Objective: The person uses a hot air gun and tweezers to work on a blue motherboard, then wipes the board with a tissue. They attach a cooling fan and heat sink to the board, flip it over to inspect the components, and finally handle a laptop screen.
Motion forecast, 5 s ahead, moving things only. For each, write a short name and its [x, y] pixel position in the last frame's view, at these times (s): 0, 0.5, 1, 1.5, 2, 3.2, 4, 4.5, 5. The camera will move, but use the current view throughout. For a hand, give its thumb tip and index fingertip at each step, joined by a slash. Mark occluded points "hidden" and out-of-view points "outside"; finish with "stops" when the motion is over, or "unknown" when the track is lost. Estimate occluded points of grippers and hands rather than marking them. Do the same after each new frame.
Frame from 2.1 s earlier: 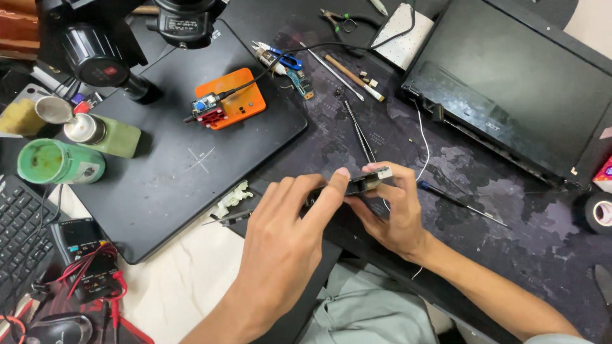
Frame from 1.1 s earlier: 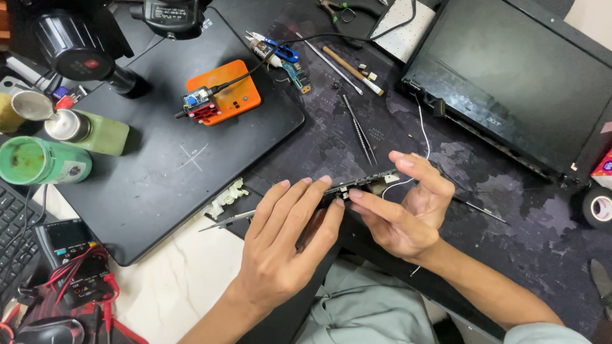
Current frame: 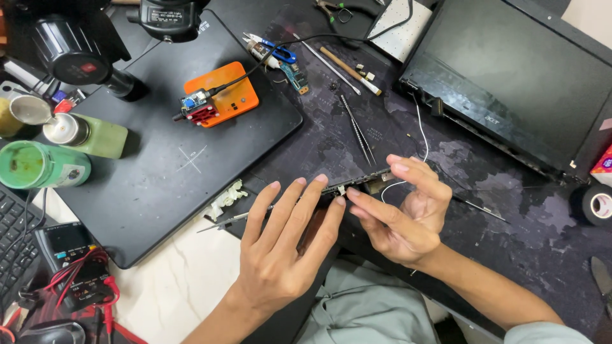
blue laptop motherboard: [320, 194] [321, 195] [319, 195] [320, 193] [314, 176] [303, 215] [288, 219] [297, 196] [159, 224]
black cooling fan with copper heat sink: hidden hidden hidden hidden hidden [318, 183] [312, 190] [297, 178] [141, 177]
left hand: [329, 224]/[334, 199] [327, 222]/[332, 198] [324, 222]/[332, 195] [325, 220]/[331, 193] [321, 195]/[312, 171] [308, 156]/[294, 128] [296, 152]/[292, 148] [264, 134]/[267, 135] [114, 81]/[142, 81]
right hand: [351, 207]/[356, 195] [357, 197]/[366, 188] [352, 193]/[358, 177] [351, 193]/[361, 165] [361, 194]/[357, 165] [349, 65]/[353, 63] [346, 63]/[351, 55] [371, 147]/[345, 159] [280, 223]/[262, 212]

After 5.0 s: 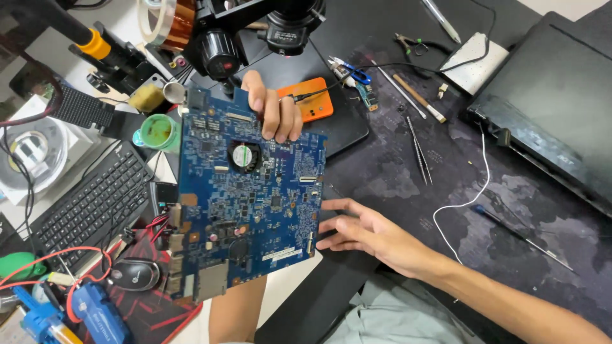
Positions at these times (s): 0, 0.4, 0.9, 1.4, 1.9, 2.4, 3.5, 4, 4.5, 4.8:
blue laptop motherboard: [249, 196] [255, 205] [261, 209] [268, 206] [367, 217] [368, 214] [347, 214] stops
black cooling fan with copper heat sink: [245, 156] [251, 166] [253, 172] [261, 171] [394, 197] [393, 191] [374, 190] stops
blue-handled screwdriver: [521, 236] [521, 236] [521, 236] [521, 236] [521, 236] [517, 210] [399, 225] [362, 262] [360, 268] [350, 272]
left hand: [252, 78]/[266, 82] [263, 89]/[273, 95] [292, 131]/[296, 138] [293, 97]/[300, 115] [373, 141]/[369, 139] [378, 161]/[372, 143] [369, 219]/[386, 202] [372, 237]/[371, 230] [374, 235]/[376, 224] [372, 239]/[376, 226]
right hand: [340, 221]/[322, 210] [343, 235]/[327, 225] [346, 244]/[331, 237] [351, 240]/[336, 228] [485, 188]/[476, 180] [511, 229]/[512, 208] [401, 232]/[432, 228] [382, 250]/[385, 238] [379, 246]/[389, 232] [389, 243]/[388, 233]

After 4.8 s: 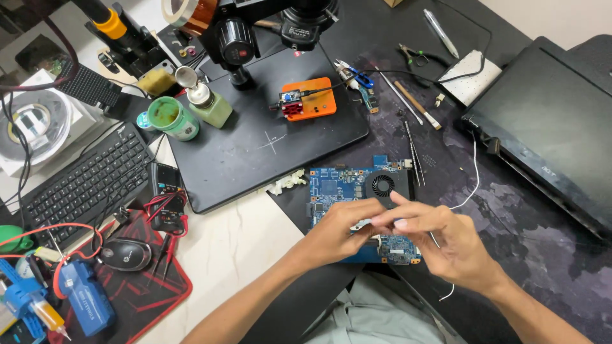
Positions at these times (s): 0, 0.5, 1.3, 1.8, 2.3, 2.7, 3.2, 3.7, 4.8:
blue-handled screwdriver: [390, 225] [386, 230] [396, 220] [384, 212] [386, 218] [381, 224] [369, 230] [357, 238] [359, 229]
left hand: [382, 235]/[387, 222] [385, 237]/[383, 225] [371, 218]/[377, 202] [345, 218]/[356, 211] [354, 228]/[359, 220] [356, 233]/[363, 221] [354, 232]/[370, 218] [357, 236]/[361, 220] [359, 239]/[360, 218]
right hand: [400, 238]/[402, 225] [394, 246]/[399, 230] [396, 236]/[408, 216] [387, 225]/[399, 209] [387, 229]/[404, 215] [377, 235]/[392, 226] [361, 238]/[375, 226] [358, 251]/[366, 234] [367, 240]/[368, 228]

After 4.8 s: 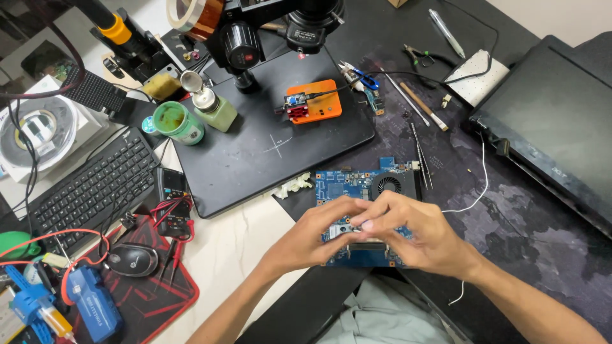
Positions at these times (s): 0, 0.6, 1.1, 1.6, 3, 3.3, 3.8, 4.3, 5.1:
black cooling fan with copper heat sink: [390, 186] [390, 186] [390, 186] [390, 186] [395, 193] [395, 194] [397, 195] [492, 235] outside
blue-handled screwdriver: [360, 227] [362, 233] [372, 229] [381, 213] [536, 232] stops
left hand: [359, 238]/[361, 216] [364, 239]/[364, 221] [365, 238]/[363, 219] [381, 248]/[373, 205] [384, 212]/[385, 181] [384, 212]/[384, 182] [388, 208]/[387, 181] [488, 236]/[502, 209] [386, 249]/[389, 166]
right hand: [368, 239]/[368, 226] [363, 250]/[368, 230] [370, 248]/[379, 229] [385, 226]/[394, 213] [409, 177]/[395, 166] [409, 178]/[397, 167] [410, 187]/[397, 157] [494, 252]/[523, 193] [588, 279]/[611, 266]

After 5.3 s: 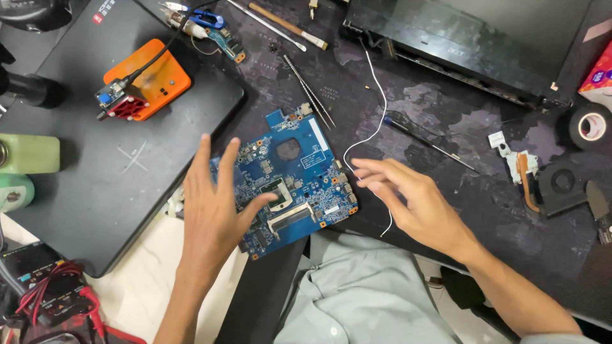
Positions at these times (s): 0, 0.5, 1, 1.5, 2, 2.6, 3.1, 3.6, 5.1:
blue laptop motherboard: [284, 183] [281, 188] [363, 152] [535, 219] [535, 208] [535, 208] [535, 208] [535, 208] hidden
black Acer laptop screen: [469, 33] [469, 33] [469, 33] [469, 33] [469, 33] outside outside [376, 71] [205, 187]
left hand: [277, 205]/[235, 144] [230, 230]/[214, 200] [312, 227]/[307, 197] [500, 250]/[515, 234] [452, 128]/[459, 120] outside/[366, 1] outside/[370, 5] [274, 178]/[255, 161] [162, 287]/[152, 257]
right hand: [372, 185]/[359, 160] [348, 169]/[339, 143] [466, 162]/[474, 125] [590, 229]/[598, 207] outside [569, 60]/[578, 48] [575, 53]/[584, 40] [486, 86]/[484, 55] [215, 90]/[223, 63]

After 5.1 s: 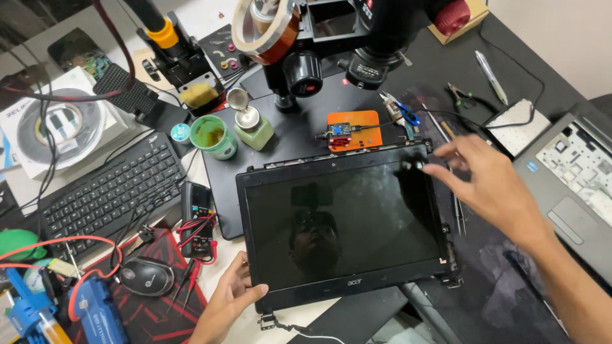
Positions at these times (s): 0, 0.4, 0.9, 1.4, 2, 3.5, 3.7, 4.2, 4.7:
black Acer laptop screen: [344, 229] [341, 226] [342, 224] [343, 225] [340, 226] [342, 224] [337, 223] [337, 226] [347, 259]
small red and blue circuit module with cable: [339, 134] [339, 134] [335, 132] [336, 133] [333, 133] [392, 74] stops
left hand: [267, 289]/[268, 257] [265, 285]/[264, 257] [264, 288]/[263, 253] [264, 289]/[262, 251] [263, 291]/[263, 260] [266, 290]/[266, 260] [264, 290]/[266, 255] [262, 292]/[263, 250] [265, 324]/[265, 279]
right hand: [424, 176]/[437, 161] [356, 133]/[355, 119] [350, 130]/[351, 123] [352, 132]/[352, 127] [371, 97]/[373, 87] [393, 77]/[403, 56] [397, 95]/[410, 67] [432, 221]/[438, 206] [444, 254]/[443, 235]

